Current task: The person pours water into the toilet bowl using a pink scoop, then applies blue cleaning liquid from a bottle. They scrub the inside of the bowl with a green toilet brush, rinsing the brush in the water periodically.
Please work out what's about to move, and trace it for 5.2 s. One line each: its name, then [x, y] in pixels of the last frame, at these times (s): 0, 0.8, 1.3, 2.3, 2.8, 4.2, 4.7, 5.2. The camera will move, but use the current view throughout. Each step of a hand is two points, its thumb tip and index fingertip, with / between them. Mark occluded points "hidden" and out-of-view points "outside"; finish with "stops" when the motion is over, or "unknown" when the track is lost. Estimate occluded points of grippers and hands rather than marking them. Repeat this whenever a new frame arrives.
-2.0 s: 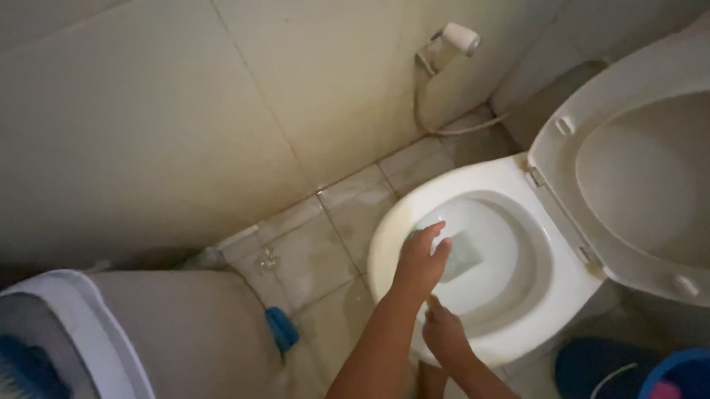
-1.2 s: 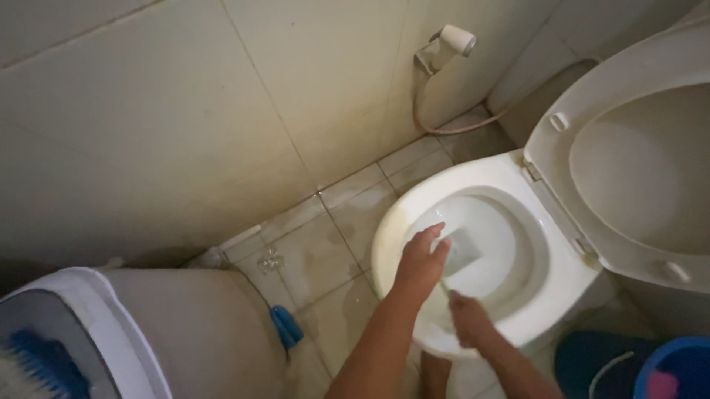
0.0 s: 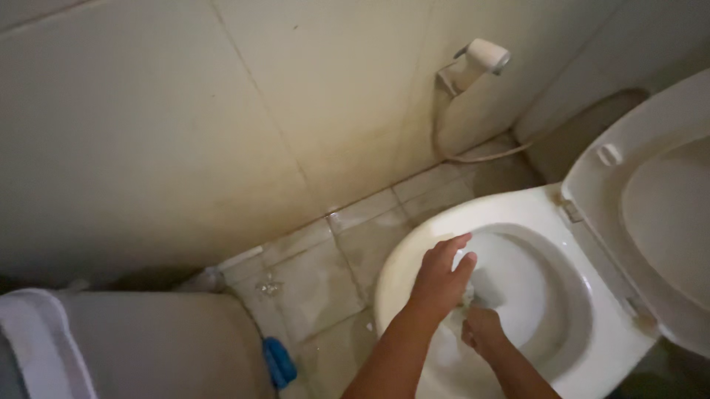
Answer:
green toilet brush: [469, 301] [458, 323] [444, 326] [481, 344] [495, 336] [472, 304] [479, 294] [488, 282]
left hand: [471, 259]/[468, 238] [463, 264]/[458, 243] [464, 269]/[457, 248] [488, 291]/[479, 268] [500, 310]/[484, 282] [473, 243]/[469, 225] [480, 245]/[478, 228] [471, 251]/[468, 232]
right hand: [459, 309]/[459, 310] [469, 352]/[464, 325] [447, 362]/[442, 331] [535, 380]/[517, 356] [522, 363]/[523, 354] [489, 324]/[488, 321] [451, 291]/[447, 289] [493, 287]/[498, 289]

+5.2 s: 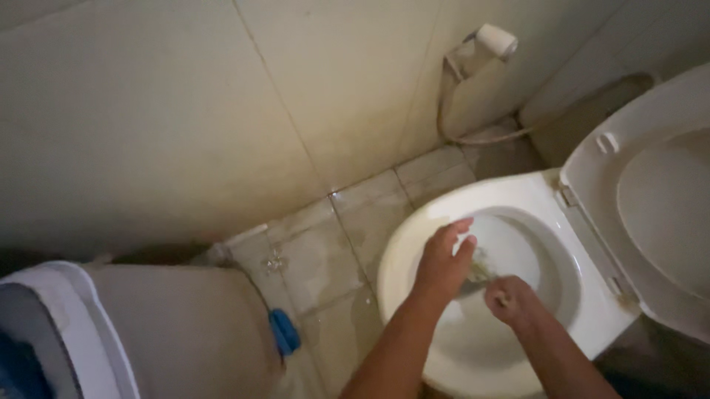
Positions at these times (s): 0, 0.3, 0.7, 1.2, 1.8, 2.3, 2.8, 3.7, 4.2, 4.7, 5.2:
green toilet brush: [486, 274] [494, 281] [469, 309] [471, 301] hidden hidden hidden [465, 315] [473, 336] [497, 281] [507, 286]
left hand: [472, 240]/[470, 221] [471, 246]/[469, 228] [462, 244]/[459, 225] [464, 236]/[461, 219] [492, 252]/[484, 235] [495, 264]/[487, 246] [468, 270]/[463, 253] [475, 276]/[469, 258] [472, 267]/[467, 251] [470, 253]/[468, 235] [476, 243]/[474, 226]
right hand: [490, 279]/[495, 280] [493, 285]/[497, 289] [495, 348]/[499, 346] [498, 321]/[499, 319] [451, 302]/[451, 288] [468, 292]/[466, 277] [455, 302]/[451, 288] [470, 339]/[469, 324] [505, 390]/[496, 356] [517, 304]/[511, 292] [505, 303]/[506, 300]

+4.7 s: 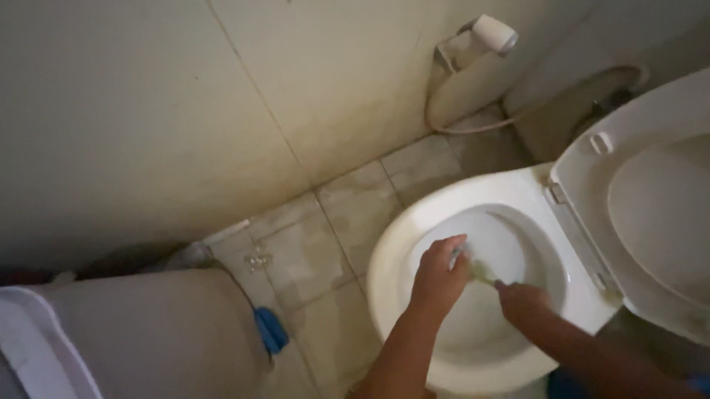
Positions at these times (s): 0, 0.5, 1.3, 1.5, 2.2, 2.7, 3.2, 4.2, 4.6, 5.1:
green toilet brush: [486, 277] [496, 282] [512, 290] [485, 330] [438, 256] [462, 258] [453, 265] [506, 231] [491, 350] [455, 342]
left hand: [463, 257]/[461, 238] [470, 248]/[468, 230] [472, 270]/[469, 252] [475, 273]/[471, 254] [442, 267]/[437, 250] [446, 279]/[445, 264] [454, 281]/[453, 265] [448, 282]/[449, 268] [433, 278]/[434, 264] [427, 284]/[427, 273]
right hand: [505, 299]/[500, 288] [494, 298]/[494, 295] [549, 348]/[541, 319] [527, 356]/[514, 335] [420, 309]/[425, 294] [459, 286]/[455, 286] [452, 304]/[438, 303] [575, 264]/[558, 249] [531, 392]/[508, 359] [487, 378]/[474, 349]

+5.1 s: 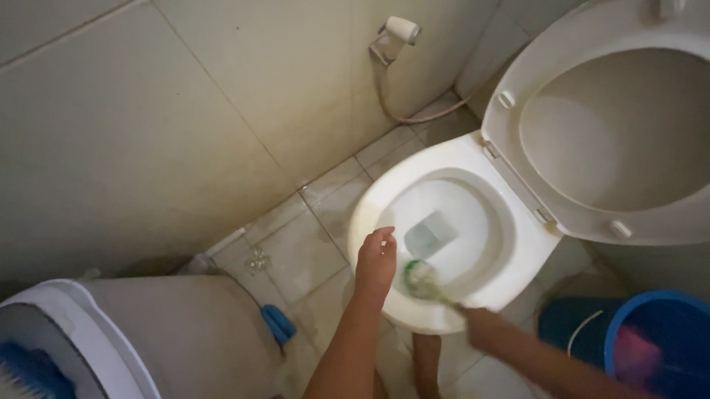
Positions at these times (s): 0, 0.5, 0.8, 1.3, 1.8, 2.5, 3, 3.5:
green toilet brush: [436, 293] [432, 278] [418, 276] [449, 279] [468, 281] [456, 283] [468, 282] [462, 284]
pink scoop: [636, 356] [636, 356] [636, 356] [636, 356] [636, 356] [636, 356] [628, 363] [603, 356]
left hand: [391, 238]/[392, 230] [400, 244]/[400, 234] [415, 248]/[415, 238] [466, 286]/[472, 296] [494, 291]/[500, 289] [479, 301]/[481, 301] [486, 293]/[486, 285] [485, 289]/[481, 282]
right hand: [467, 317]/[453, 296] [461, 301]/[449, 295] [437, 290]/[434, 300] [476, 296]/[474, 305] [524, 318]/[504, 308] [564, 315]/[545, 302] [609, 346]/[606, 348] [588, 339]/[588, 340]

